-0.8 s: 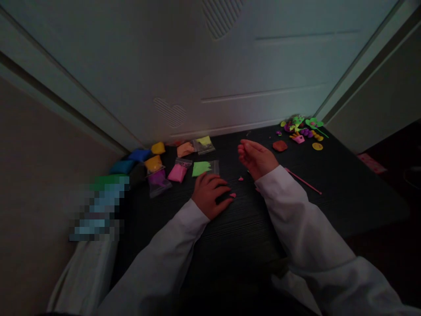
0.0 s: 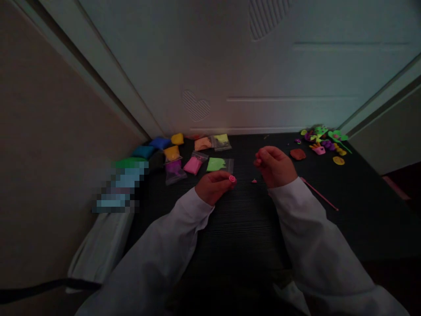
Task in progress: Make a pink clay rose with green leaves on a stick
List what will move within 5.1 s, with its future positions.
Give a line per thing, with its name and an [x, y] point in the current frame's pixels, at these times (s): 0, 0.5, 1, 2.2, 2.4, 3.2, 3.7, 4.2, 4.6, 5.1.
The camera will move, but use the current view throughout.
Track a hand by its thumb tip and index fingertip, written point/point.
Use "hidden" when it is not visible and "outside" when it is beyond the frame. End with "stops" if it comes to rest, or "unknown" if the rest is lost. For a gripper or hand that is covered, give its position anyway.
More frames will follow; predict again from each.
pink clay rose: [232, 179] [222, 171] [216, 164] [215, 160] stops
small green clay leaf: hidden hidden hidden hidden [236, 203] [231, 214] [234, 209] [236, 204] [233, 211] [233, 207]
left hand: [232, 183]/[232, 178] [222, 176]/[222, 171] [217, 167]/[216, 164] stops
right hand: [261, 152]/[263, 151] [251, 163]/[252, 159] [252, 165]/[252, 163] [234, 210]/[242, 207] [235, 214]/[240, 204] [239, 224]/[231, 213] [240, 227]/[231, 213] [243, 220]/[235, 209] [243, 222]/[234, 210] [242, 218]/[234, 205]

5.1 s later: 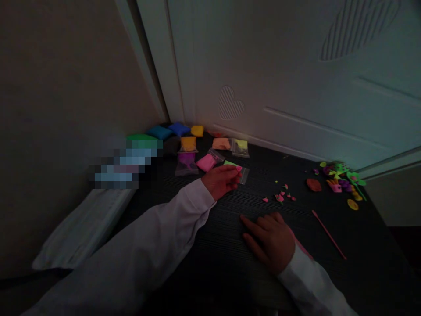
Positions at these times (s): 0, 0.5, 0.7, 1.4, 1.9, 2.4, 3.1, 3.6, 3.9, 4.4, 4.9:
right hand: [248, 238]/[241, 220] [248, 234]/[242, 217] [248, 234]/[242, 216] [246, 237]/[239, 219] [246, 239]/[240, 219] [250, 230]/[247, 211] [245, 226]/[243, 218] [252, 232]/[243, 219] [251, 234]/[243, 219] stops

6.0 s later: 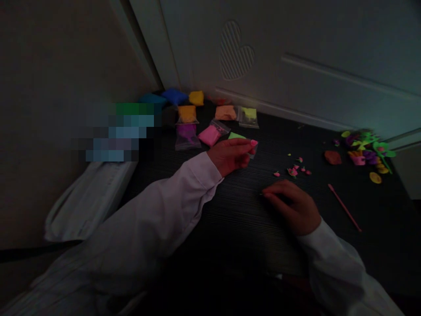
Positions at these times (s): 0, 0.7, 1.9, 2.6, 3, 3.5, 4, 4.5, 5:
pink clay rose: [254, 144] [260, 160] [260, 156] [262, 159] [264, 162] [264, 166] [265, 179] stops
small green clay leaf: [261, 194] [261, 184] [266, 165] hidden hidden [271, 167] [272, 174] [272, 176] [269, 176]
left hand: [252, 148]/[254, 146] [259, 164]/[260, 163] [258, 159]/[260, 156] [260, 164]/[262, 160] [261, 165]/[263, 162] [263, 171]/[262, 163] [263, 182]/[266, 174] [263, 183]/[266, 174] [264, 182]/[262, 172]
right hand: [268, 197]/[263, 192] [265, 192]/[261, 184] [271, 176]/[264, 166] [271, 175]/[265, 165] [272, 175]/[268, 165] [274, 177]/[274, 164] [274, 179]/[271, 176] stops

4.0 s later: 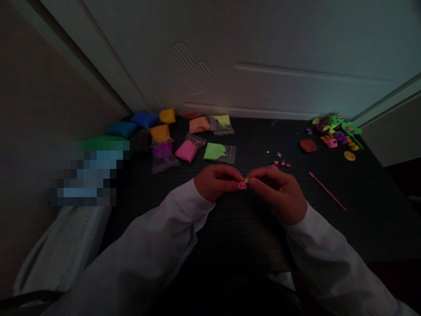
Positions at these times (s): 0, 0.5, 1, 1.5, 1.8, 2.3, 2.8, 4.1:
pink clay rose: [242, 185] [243, 186] [241, 186] [235, 174] [240, 180] [245, 180] [244, 179] [248, 176]
small green clay leaf: [246, 180] [246, 182] [244, 182] [239, 180] [241, 188] [243, 187] [240, 184] [243, 176]
left hand: [241, 188]/[242, 180] [241, 189]/[241, 181] [241, 189]/[238, 179] [234, 178]/[234, 173] [238, 183]/[239, 177] [239, 189]/[242, 177] [241, 187]/[240, 178] [241, 180]/[238, 174]
right hand: [249, 184]/[246, 181] [251, 184]/[247, 183] [251, 185]/[246, 182] [254, 180]/[246, 170] [249, 188]/[240, 176] [249, 187]/[245, 179] [246, 186]/[244, 179] [247, 184]/[247, 175]

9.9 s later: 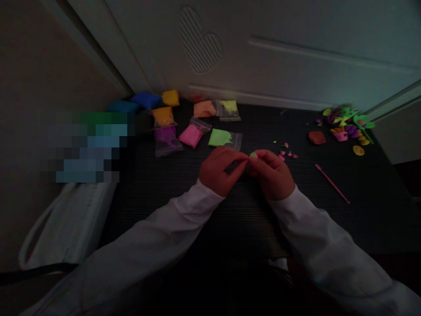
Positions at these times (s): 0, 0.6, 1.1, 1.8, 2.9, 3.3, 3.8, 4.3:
pink clay rose: [254, 157] [254, 158] [253, 158] [249, 153] [247, 169] [246, 169] [245, 171] [246, 173]
small green clay leaf: [252, 155] [253, 156] [252, 157] [248, 151] [250, 165] [250, 165] [248, 166] [250, 169]
right hand: [253, 160]/[252, 156] [253, 162]/[253, 155] [252, 163]/[253, 154] [256, 162]/[257, 151] [256, 171]/[249, 166] stops

